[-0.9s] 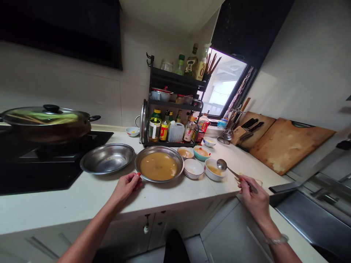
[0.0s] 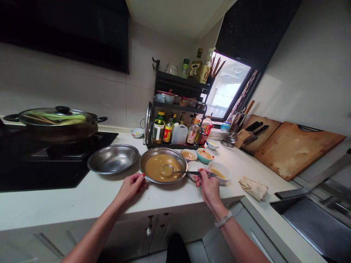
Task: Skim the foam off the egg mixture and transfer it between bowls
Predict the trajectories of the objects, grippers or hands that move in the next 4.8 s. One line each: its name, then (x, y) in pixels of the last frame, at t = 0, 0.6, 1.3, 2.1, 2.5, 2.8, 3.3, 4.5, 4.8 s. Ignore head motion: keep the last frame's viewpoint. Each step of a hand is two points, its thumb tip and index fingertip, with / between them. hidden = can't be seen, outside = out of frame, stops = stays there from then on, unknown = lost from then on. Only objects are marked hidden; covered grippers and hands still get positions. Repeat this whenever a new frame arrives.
long-handled metal ladle: (186, 172) (207, 168) (244, 180) (184, 169) (184, 171) (195, 170) (229, 170) (181, 170) (177, 170)
right hand: (200, 168)/(199, 171) (222, 166)/(221, 167) (256, 179)/(254, 180) (192, 172)/(189, 171) (196, 166)/(195, 169) (208, 167)/(208, 168) (242, 171)/(242, 171) (188, 175)/(184, 172) (185, 170)/(182, 170)

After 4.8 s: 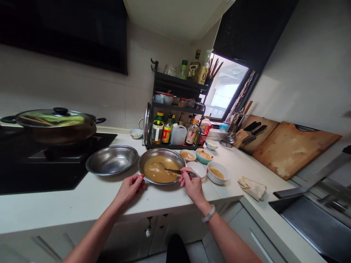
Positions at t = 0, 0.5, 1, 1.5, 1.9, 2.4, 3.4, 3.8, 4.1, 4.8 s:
long-handled metal ladle: (175, 171) (189, 170) (211, 170) (245, 176) (237, 174) (178, 173) (208, 169) (241, 175) (238, 177) (184, 174)
right hand: (184, 170)/(181, 170) (202, 167)/(202, 168) (225, 168)/(225, 168) (256, 175)/(256, 176) (244, 183)/(241, 179) (188, 177)/(185, 175) (223, 168)/(222, 169) (253, 173)/(252, 175) (247, 180)/(245, 179) (193, 173)/(191, 173)

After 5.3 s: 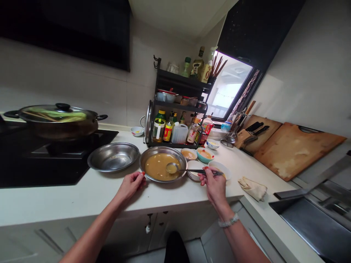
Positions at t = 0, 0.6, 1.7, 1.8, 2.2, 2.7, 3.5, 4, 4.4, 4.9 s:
long-handled metal ladle: (192, 170) (217, 168) (196, 172) (184, 173) (184, 168) (188, 168) (228, 169) (241, 177) (205, 169) (185, 169)
right hand: (205, 165)/(204, 168) (232, 167)/(231, 168) (208, 176)/(205, 174) (196, 176)/(192, 174) (191, 170)/(188, 169) (201, 165)/(201, 167) (243, 169)/(243, 171) (251, 183)/(247, 180) (218, 176)/(214, 173) (194, 167)/(193, 168)

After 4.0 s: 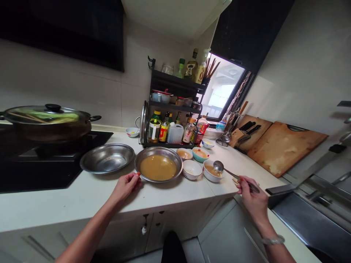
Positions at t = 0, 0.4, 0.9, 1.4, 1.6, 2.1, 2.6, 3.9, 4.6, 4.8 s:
long-handled metal ladle: (234, 175) (199, 167) (180, 169) (186, 167) (189, 167) (220, 168) (236, 174) (177, 170) (177, 165) (168, 162)
right hand: (242, 180)/(240, 177) (211, 174)/(207, 171) (189, 166)/(188, 167) (198, 164)/(199, 166) (202, 164)/(202, 166) (232, 168)/(233, 169) (245, 178)/(243, 176) (191, 165)/(190, 167) (184, 165)/(182, 164) (174, 163)/(172, 163)

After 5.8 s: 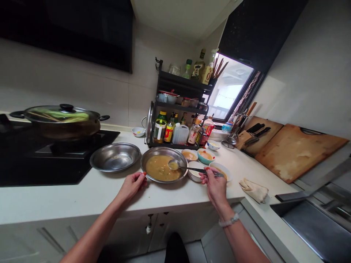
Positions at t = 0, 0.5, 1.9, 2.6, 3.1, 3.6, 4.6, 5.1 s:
long-handled metal ladle: (194, 169) (213, 170) (180, 171) (189, 171) (229, 171) (245, 178) (172, 185) (148, 168)
left hand: (147, 172)/(145, 182) (147, 172)/(145, 182) (147, 172)/(145, 181) (147, 172)/(145, 182) (147, 173)/(145, 182) (148, 173)/(146, 182) (171, 186)/(173, 182) (153, 164)/(151, 167)
right hand: (206, 167)/(206, 168) (228, 170)/(227, 170) (187, 171)/(185, 170) (202, 167)/(202, 169) (242, 171)/(242, 172) (254, 187)/(251, 182) (176, 191)/(168, 190) (202, 186)/(198, 182)

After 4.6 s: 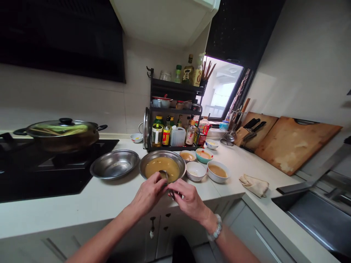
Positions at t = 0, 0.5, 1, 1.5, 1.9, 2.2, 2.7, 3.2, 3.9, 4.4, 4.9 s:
long-handled metal ladle: (169, 185) (146, 171) (142, 168) (138, 166) (143, 160) (153, 155) (181, 154) (186, 162) (155, 165) (155, 162) (170, 152)
left hand: (168, 187)/(170, 183) (149, 167)/(149, 170) (138, 162)/(139, 165) (130, 160)/(132, 159) (134, 154)/(137, 154) (144, 149)/(147, 149) (174, 148)/(177, 147) (184, 166)/(187, 163) (152, 162)/(152, 161) (147, 157)/(148, 156) (163, 147)/(165, 146)
right hand: (172, 190)/(165, 190) (199, 184)/(195, 181) (206, 182)/(204, 181) (206, 183)/(203, 182) (206, 183)/(202, 182) (206, 183)/(202, 182) (204, 183)/(202, 179) (205, 183)/(202, 179) stops

